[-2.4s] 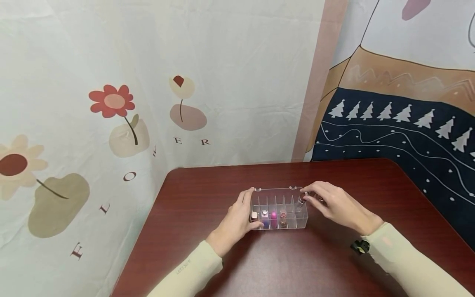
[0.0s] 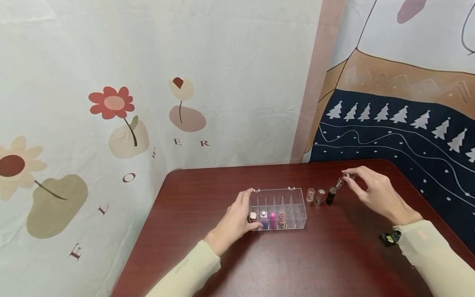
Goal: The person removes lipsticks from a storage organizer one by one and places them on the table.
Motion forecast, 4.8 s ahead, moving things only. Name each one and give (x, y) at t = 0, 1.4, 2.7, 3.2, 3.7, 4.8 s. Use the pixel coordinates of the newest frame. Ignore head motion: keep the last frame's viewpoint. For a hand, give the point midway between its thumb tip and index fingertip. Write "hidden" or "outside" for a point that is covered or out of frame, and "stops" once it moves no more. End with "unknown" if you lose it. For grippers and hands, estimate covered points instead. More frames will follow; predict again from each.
clear silver-topped lipstick: (341, 181) (341, 192) stops
right hand: (338, 176) (337, 187) (335, 190) (336, 188) (328, 186) (299, 198)

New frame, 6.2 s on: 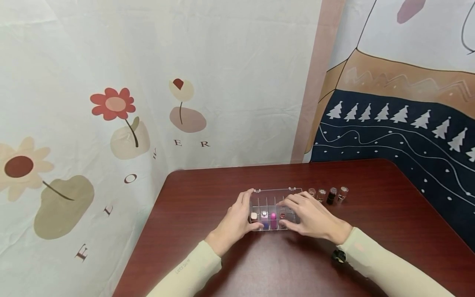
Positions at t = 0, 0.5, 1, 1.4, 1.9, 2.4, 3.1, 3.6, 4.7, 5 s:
rose-gold lipstick: (283, 219) (283, 219) (285, 214) (290, 211) (300, 206) (313, 201) (314, 205) stops
right hand: (274, 215) (276, 215) (279, 210) (284, 203) (294, 196) (307, 192) (311, 197) stops

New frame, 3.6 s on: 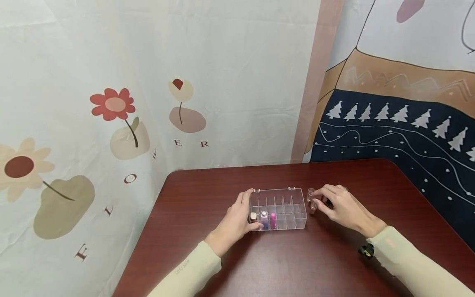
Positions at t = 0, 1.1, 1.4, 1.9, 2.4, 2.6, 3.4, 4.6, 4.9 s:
right hand: (309, 201) (309, 202) (307, 199) (296, 200) (282, 207) (274, 212) (266, 219) (267, 218) (268, 215)

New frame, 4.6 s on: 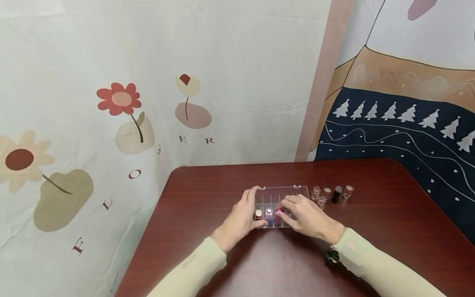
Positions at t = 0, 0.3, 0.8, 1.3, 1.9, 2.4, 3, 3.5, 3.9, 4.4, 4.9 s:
bright pink lipstick: (278, 216) (279, 214) (284, 209) (293, 206) (308, 198) (318, 194) (332, 190) (334, 196) (332, 201) (329, 205) (329, 205)
right hand: (271, 214) (273, 212) (278, 208) (288, 204) (305, 195) (316, 190) (329, 187) (330, 192) (327, 198) stops

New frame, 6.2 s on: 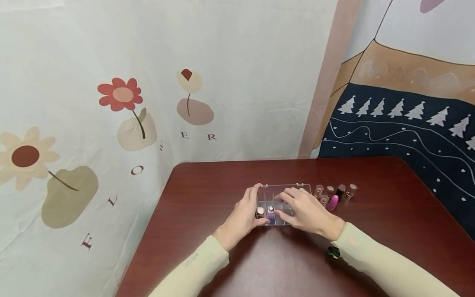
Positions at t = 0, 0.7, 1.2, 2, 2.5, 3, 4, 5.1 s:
blue and pink gradient lipstick: (272, 214) (271, 215) (272, 214) (275, 210) (290, 202) (310, 193) (347, 186) (346, 200)
right hand: (270, 208) (264, 210) (264, 210) (270, 205) (284, 198) (306, 189) (342, 180) (339, 195)

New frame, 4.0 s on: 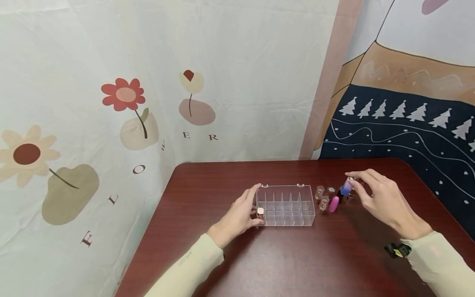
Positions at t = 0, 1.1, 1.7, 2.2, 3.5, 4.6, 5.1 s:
blue and pink gradient lipstick: (347, 186) (346, 201) (344, 204) (343, 204) (347, 203) stops
right hand: (343, 181) (340, 196) (339, 198) (340, 199) (294, 199) (255, 214) (254, 215)

